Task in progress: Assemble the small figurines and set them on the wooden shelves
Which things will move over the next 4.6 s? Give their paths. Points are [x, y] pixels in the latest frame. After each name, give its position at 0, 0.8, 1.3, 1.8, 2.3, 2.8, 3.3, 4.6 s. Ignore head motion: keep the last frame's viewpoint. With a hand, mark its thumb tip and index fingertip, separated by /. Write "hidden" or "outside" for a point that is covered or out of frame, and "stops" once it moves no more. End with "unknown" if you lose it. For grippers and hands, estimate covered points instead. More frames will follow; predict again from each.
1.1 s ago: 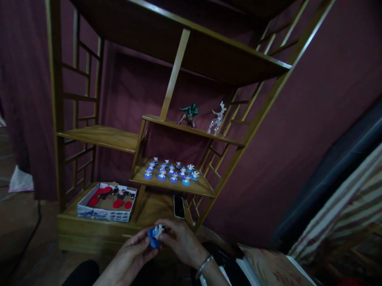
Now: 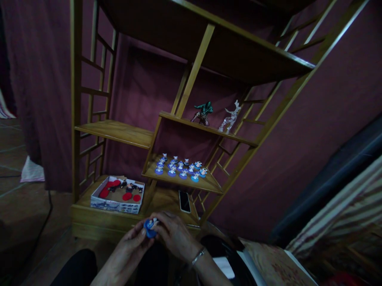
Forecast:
small white figurine on a blue round base: [151, 227] [148, 239] outside outside outside [168, 284] [179, 260] [178, 230]
left hand: [147, 230]/[150, 222] [143, 243]/[147, 233] outside/[148, 270] outside outside [165, 285]/[165, 273] [174, 259]/[176, 255] [174, 232]/[178, 228]
right hand: [154, 226]/[149, 223] [151, 240]/[144, 233] outside/[139, 280] outside outside [172, 285]/[164, 280] [184, 260]/[175, 257] [182, 231]/[175, 225]

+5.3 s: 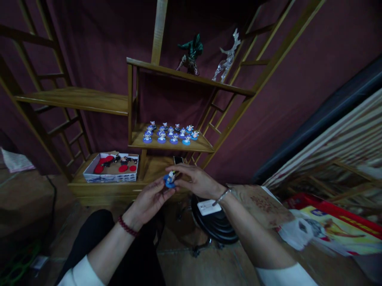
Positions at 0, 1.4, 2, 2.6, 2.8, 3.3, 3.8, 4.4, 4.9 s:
small white figurine on a blue round base: [170, 180] [167, 185] [187, 179] [200, 164] [199, 164] [191, 163] [178, 166] [161, 171] [153, 198]
left hand: [166, 183]/[170, 179] [158, 190]/[167, 187] [186, 184]/[191, 178] [199, 169]/[202, 165] [199, 170]/[200, 166] [189, 170]/[190, 161] [174, 173]/[177, 162] [157, 179]/[162, 167] [153, 206]/[155, 198]
right hand: [175, 183]/[166, 171] [167, 191]/[163, 176] [190, 182]/[185, 173] [202, 166]/[199, 161] [202, 166]/[199, 161] [195, 165]/[192, 158] [180, 166]/[179, 157] [163, 174]/[160, 162] [156, 200]/[153, 194]

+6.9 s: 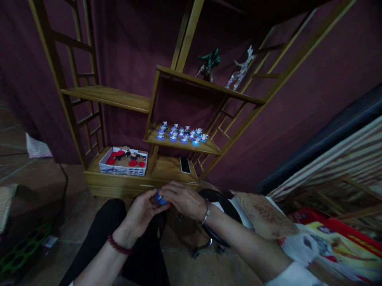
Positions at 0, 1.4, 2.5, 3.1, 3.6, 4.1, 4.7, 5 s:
small white figurine on a blue round base: [161, 197] [187, 175] [214, 147] [210, 145] stops
left hand: [157, 192]/[161, 192] [186, 175]/[191, 172] [215, 155]/[215, 148] [216, 154]/[218, 149] [212, 156]/[214, 147] [210, 155]/[214, 148] [205, 158]/[211, 155] [204, 156]/[212, 155]
right hand: [165, 201]/[158, 197] [187, 184]/[187, 166] [211, 149]/[216, 141] [208, 148]/[211, 141] [207, 147]/[209, 141] [206, 147]/[208, 142] [208, 147]/[208, 143] [210, 148]/[209, 142]

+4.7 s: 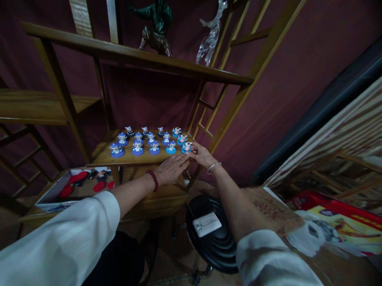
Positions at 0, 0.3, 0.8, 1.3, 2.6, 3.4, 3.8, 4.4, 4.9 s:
right hand: [185, 153]/[185, 147] [188, 154]/[186, 145] [191, 146]/[189, 140] [188, 146]/[185, 139] [184, 144]/[182, 138] [183, 143]/[183, 137] [183, 144]/[183, 137] [192, 152]/[189, 139] [188, 153]/[187, 141]

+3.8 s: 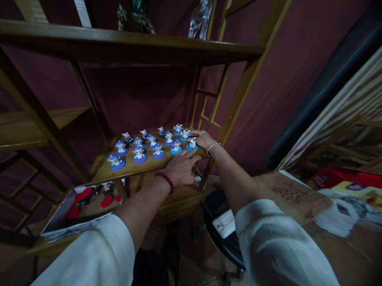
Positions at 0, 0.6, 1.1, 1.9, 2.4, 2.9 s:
right hand: [187, 141]/[186, 134] [199, 149]/[193, 134] [195, 151]/[192, 137] stops

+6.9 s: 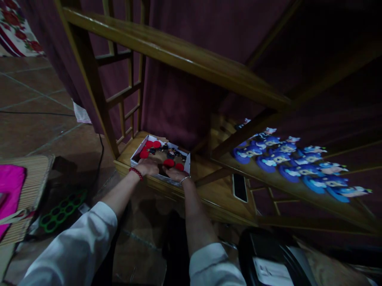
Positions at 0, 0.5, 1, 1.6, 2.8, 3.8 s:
left hand: [157, 171]/[157, 174] [150, 160]/[149, 158] [155, 158]/[153, 158] [152, 162]/[149, 161] [160, 163]/[160, 164] [160, 164]/[160, 165]

